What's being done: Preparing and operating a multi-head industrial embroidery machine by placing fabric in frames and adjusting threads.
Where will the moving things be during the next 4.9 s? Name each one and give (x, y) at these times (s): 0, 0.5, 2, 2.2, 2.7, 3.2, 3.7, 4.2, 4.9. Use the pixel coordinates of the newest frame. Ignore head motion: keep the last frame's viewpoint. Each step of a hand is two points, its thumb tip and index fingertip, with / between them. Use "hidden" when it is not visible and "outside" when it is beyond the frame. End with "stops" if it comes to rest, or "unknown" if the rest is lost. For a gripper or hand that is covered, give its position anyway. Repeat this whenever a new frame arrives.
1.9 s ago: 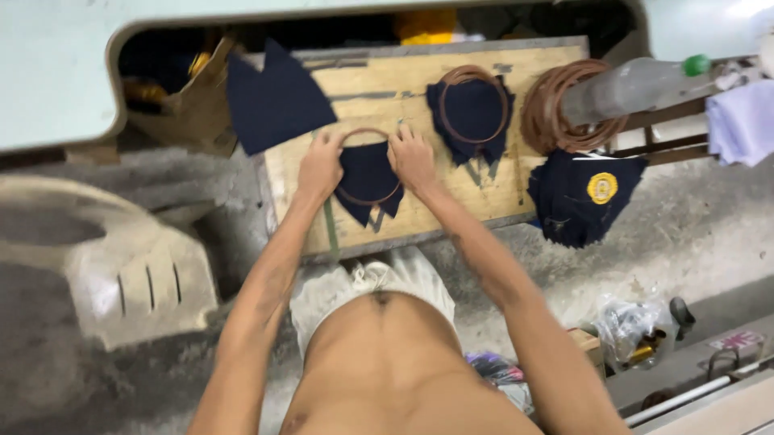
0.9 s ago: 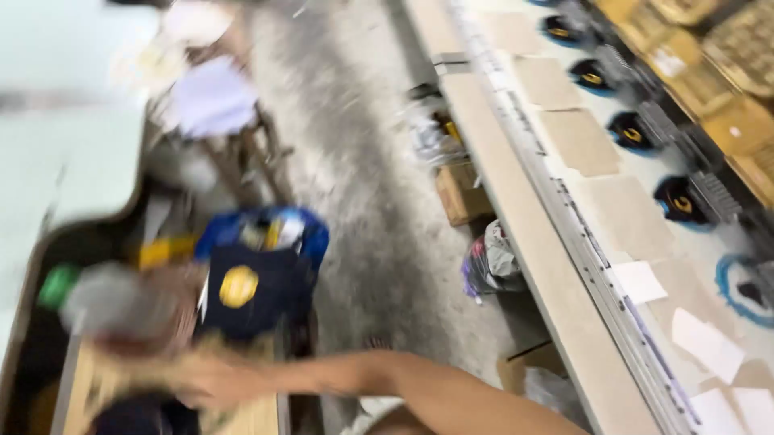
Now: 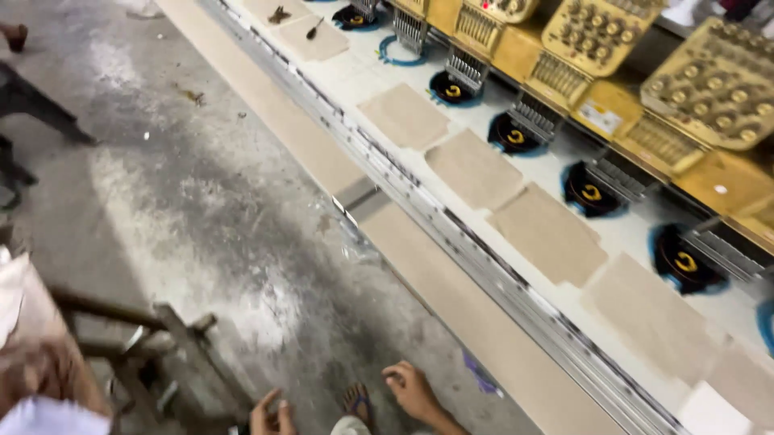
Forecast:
red thread snips with cloth wrap: hidden outside (371, 37) (397, 57) (429, 82) (445, 35) (445, 43) (429, 47) (429, 61)
left hand: (282, 402)/(275, 390) (338, 205)/(342, 206) (355, 92)/(353, 86) (392, 90)/(395, 93) (465, 65)/(465, 63) (453, 80)/(455, 78) (436, 89)/(440, 84) (430, 81)/(431, 81) (430, 81)/(430, 81)
right hand: (388, 378)/(382, 373) (382, 175)/(382, 176) (382, 69)/(370, 71) (418, 119)/(414, 121) (440, 138)/(433, 138) (445, 85)/(443, 92) (447, 84)/(445, 91) (428, 82)/(424, 85) (424, 84)/(424, 84)

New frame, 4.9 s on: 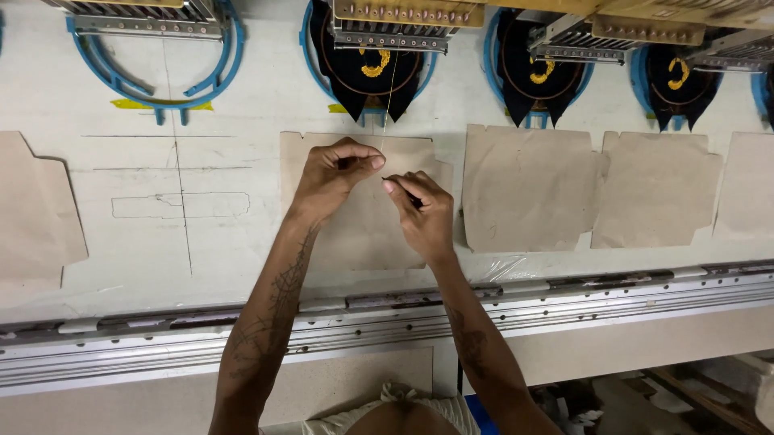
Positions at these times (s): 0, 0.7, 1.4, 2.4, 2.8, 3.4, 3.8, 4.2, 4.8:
thin yellow embroidery thread: (387, 118) (387, 112) (393, 99) (401, 50) (383, 64) (395, 55) (397, 53) (379, 65) (387, 84)
left hand: (387, 162)/(386, 159) (390, 160)/(387, 151) (391, 164)/(389, 155) (390, 50)/(396, 52) (383, 80)/(384, 85) (391, 53)/(397, 53) (395, 52)/(397, 54) (375, 74)/(381, 81) (373, 88)/(371, 89)
right hand: (387, 181)/(382, 177) (382, 169)/(379, 163) (381, 155)/(380, 139) (400, 39)/(402, 30) (394, 73)/(384, 57) (394, 48)/(403, 33) (399, 36)/(401, 32) (389, 77)/(380, 59) (386, 92)/(383, 90)

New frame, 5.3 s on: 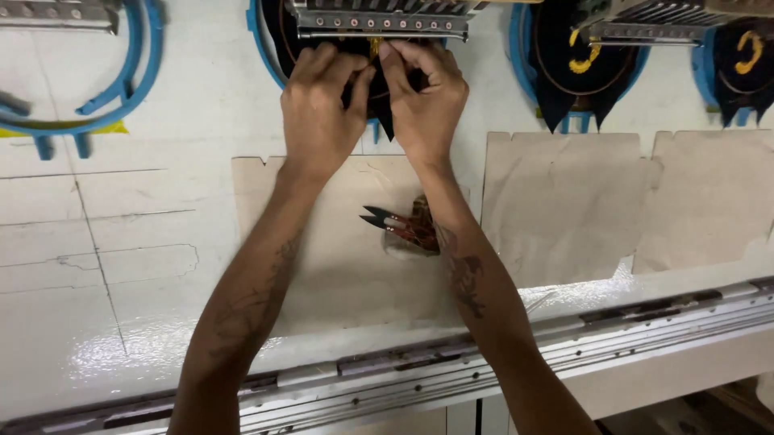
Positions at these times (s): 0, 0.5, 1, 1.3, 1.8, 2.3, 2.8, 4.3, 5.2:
left hand: (366, 67)/(363, 65) (367, 74)/(367, 49) (366, 76)/(367, 45) (365, 77)/(367, 49) (365, 78)/(370, 56) (363, 80)/(372, 51) (364, 79)/(375, 51) (365, 38)/(367, 42) (307, 64)/(306, 62)
right hand: (388, 50)/(386, 44) (384, 51)/(384, 49) (382, 51)/(381, 47) (381, 52)/(380, 49) (378, 48)/(382, 49) (381, 48)/(383, 50) (383, 49)/(384, 50) (392, 41)/(393, 42) (402, 83)/(382, 45)

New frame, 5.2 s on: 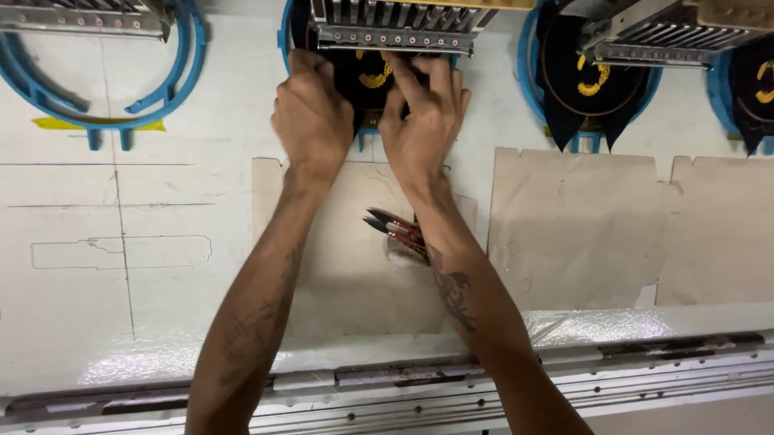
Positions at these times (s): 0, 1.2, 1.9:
left hand: (322, 68)/(322, 68) (326, 123)/(316, 100) (289, 246)/(289, 232)
right hand: (409, 88)/(389, 49) outside outside

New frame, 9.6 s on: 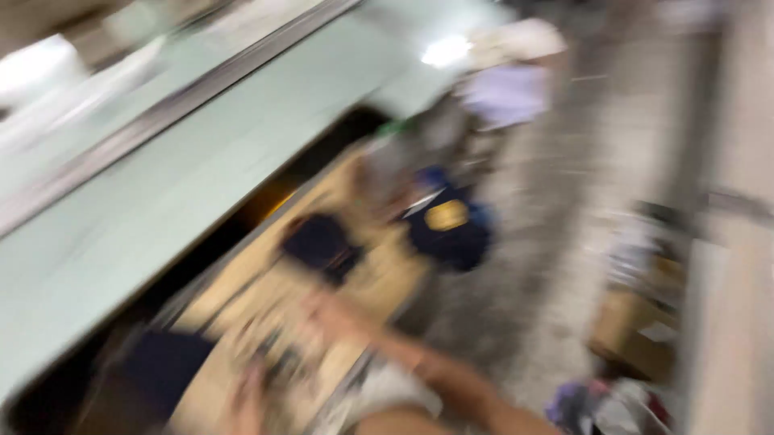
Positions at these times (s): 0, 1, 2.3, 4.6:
notched navy fabric piece: (163, 369) (163, 369) (164, 347) (285, 351)
right hand: (303, 315)/(300, 309) (282, 318)/(277, 310) (335, 271)/(335, 262) (281, 343)/(267, 320)

